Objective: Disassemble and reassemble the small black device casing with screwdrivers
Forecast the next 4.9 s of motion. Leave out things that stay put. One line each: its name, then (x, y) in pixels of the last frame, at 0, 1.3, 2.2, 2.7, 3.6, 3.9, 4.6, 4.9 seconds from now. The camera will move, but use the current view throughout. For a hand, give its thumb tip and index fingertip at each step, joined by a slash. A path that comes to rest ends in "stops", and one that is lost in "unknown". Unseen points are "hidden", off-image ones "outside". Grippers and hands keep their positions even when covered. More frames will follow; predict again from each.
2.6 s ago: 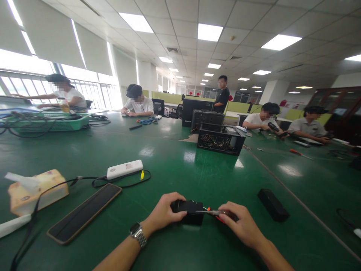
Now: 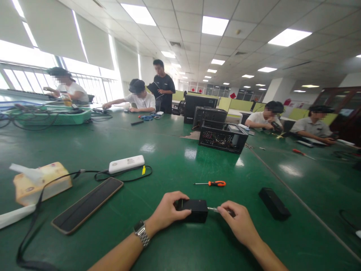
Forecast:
small black device casing: (193, 210) (196, 212) (195, 211) (193, 211) (248, 182) (248, 183) (247, 181) (246, 181)
clear-handled tester screwdriver: (221, 211) hidden (217, 226) (216, 225) stops
left hand: (189, 212)/(190, 203) (191, 219)/(192, 207) (192, 218)/(193, 206) (194, 220)/(193, 197) (191, 210)/(192, 203) (191, 211)/(192, 203) (190, 210)/(192, 206) (190, 210)/(192, 207)
right hand: (219, 208)/(221, 217) (209, 209)/(212, 221) (222, 209)/(224, 217) (203, 219)/(196, 204) (248, 180)/(252, 178) (249, 180)/(253, 179) (248, 180)/(248, 176) (244, 180)/(248, 176)

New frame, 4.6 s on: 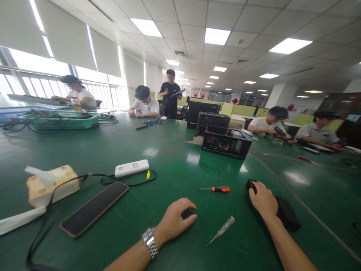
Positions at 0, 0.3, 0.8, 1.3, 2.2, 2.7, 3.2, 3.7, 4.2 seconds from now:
small black device casing: (287, 215) (287, 215) (287, 215) (287, 215) (270, 191) (199, 209) (202, 213) stops
orange and black screwdriver: (216, 189) (216, 189) (216, 189) (216, 189) (216, 189) (214, 189) (228, 179) (226, 192) (225, 193)
left hand: (195, 217)/(196, 213) (195, 217)/(196, 213) (194, 217)/(196, 214) (194, 217)/(196, 214) (195, 216)/(198, 209) (195, 214)/(196, 199) (196, 218)/(197, 206) stops
right hand: (253, 187)/(253, 182) (249, 187)/(253, 183) (249, 190)/(253, 183) (250, 192)/(258, 189) (263, 193)/(270, 188) (220, 196)/(216, 187) (239, 177)/(232, 180) (230, 178)/(229, 185) (229, 178)/(229, 186)

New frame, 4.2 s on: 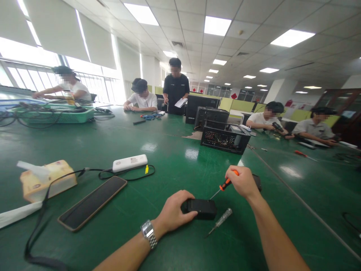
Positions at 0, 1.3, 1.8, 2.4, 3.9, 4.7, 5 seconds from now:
small black device casing: (200, 209) (200, 209) (200, 208) (200, 208) (197, 205) (193, 202) (193, 202)
clear-handled tester screwdriver: (220, 221) (220, 221) (220, 221) (220, 221) (220, 221) (226, 206) (226, 205)
orange and black screwdriver: (223, 187) (214, 193) (211, 196) (213, 198) (225, 199) stops
left hand: (195, 213)/(195, 202) (195, 213)/(195, 202) (195, 214)/(195, 202) (195, 214)/(195, 203) (192, 211)/(194, 200) (189, 202)/(188, 195) (189, 202)/(188, 195)
right hand: (228, 173)/(228, 180) (217, 180)/(217, 178) (213, 188)/(212, 188) (214, 186)/(215, 190) (227, 203)/(224, 201) (230, 208)/(228, 207) (230, 208)/(228, 207)

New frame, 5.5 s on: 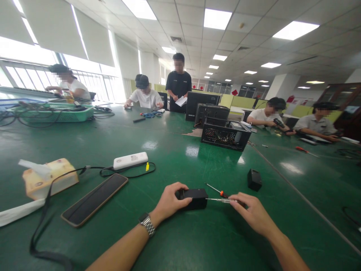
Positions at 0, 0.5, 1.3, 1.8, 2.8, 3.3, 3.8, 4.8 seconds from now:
clear-handled tester screwdriver: (226, 201) (228, 201) (222, 202) (215, 212) (211, 218) (201, 211) (201, 211) (217, 198)
left hand: (190, 199)/(188, 192) (190, 199)/(189, 192) (190, 200)/(189, 192) (191, 202)/(189, 194) (192, 204)/(191, 195) (192, 205)/(191, 195) (193, 206)/(190, 194) (194, 210)/(191, 197)
right hand: (231, 201)/(227, 203) (233, 200)/(229, 204) (227, 204)/(226, 205) (219, 216)/(219, 216) (216, 221)/(216, 225) (205, 215)/(209, 224) (204, 213)/(210, 226) (218, 202)/(217, 207)

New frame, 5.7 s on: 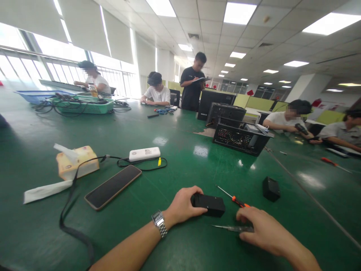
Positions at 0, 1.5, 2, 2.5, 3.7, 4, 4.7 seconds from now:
small black device casing: (271, 189) (271, 189) (271, 189) (271, 189) (208, 200) (207, 200) (209, 207)
small black device casing: (208, 205) (291, 206) hidden hidden (303, 214) stops
orange and black screwdriver: (235, 199) (235, 199) (235, 199) (235, 199) (238, 197) (246, 191) (234, 187)
left hand: (205, 212)/(203, 197) (197, 194)/(198, 187) (198, 194)/(198, 190) (198, 194)/(199, 191) (203, 204)/(204, 192) (203, 205)/(205, 193) (206, 213)/(206, 199)
right hand: (243, 230)/(237, 222) (291, 199)/(299, 204) unknown

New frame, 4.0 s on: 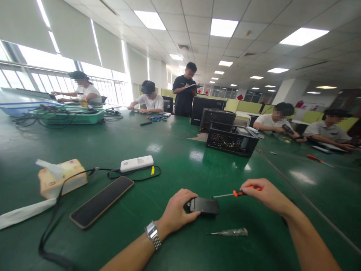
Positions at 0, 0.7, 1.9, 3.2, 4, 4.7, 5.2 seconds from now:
small black device casing: (202, 206) (205, 213) (206, 214) (195, 207) (199, 206) (204, 219) (205, 217)
clear-handled tester screwdriver: (230, 233) (230, 233) (230, 233) (226, 233) (232, 212) (231, 222) (223, 218)
orange and black screwdriver: (237, 193) (225, 190) (224, 199) stops
left hand: (198, 212)/(199, 199) (201, 220)/(201, 205) (202, 222)/(201, 206) (194, 212)/(194, 201) (196, 212)/(199, 197) (203, 223)/(205, 208) (205, 225)/(205, 210)
right hand: (242, 187)/(241, 192) (230, 186)/(231, 183) (228, 185)/(233, 194) (232, 229)/(230, 217) (235, 215)/(234, 217) (229, 219)/(232, 228) (222, 214)/(225, 225)

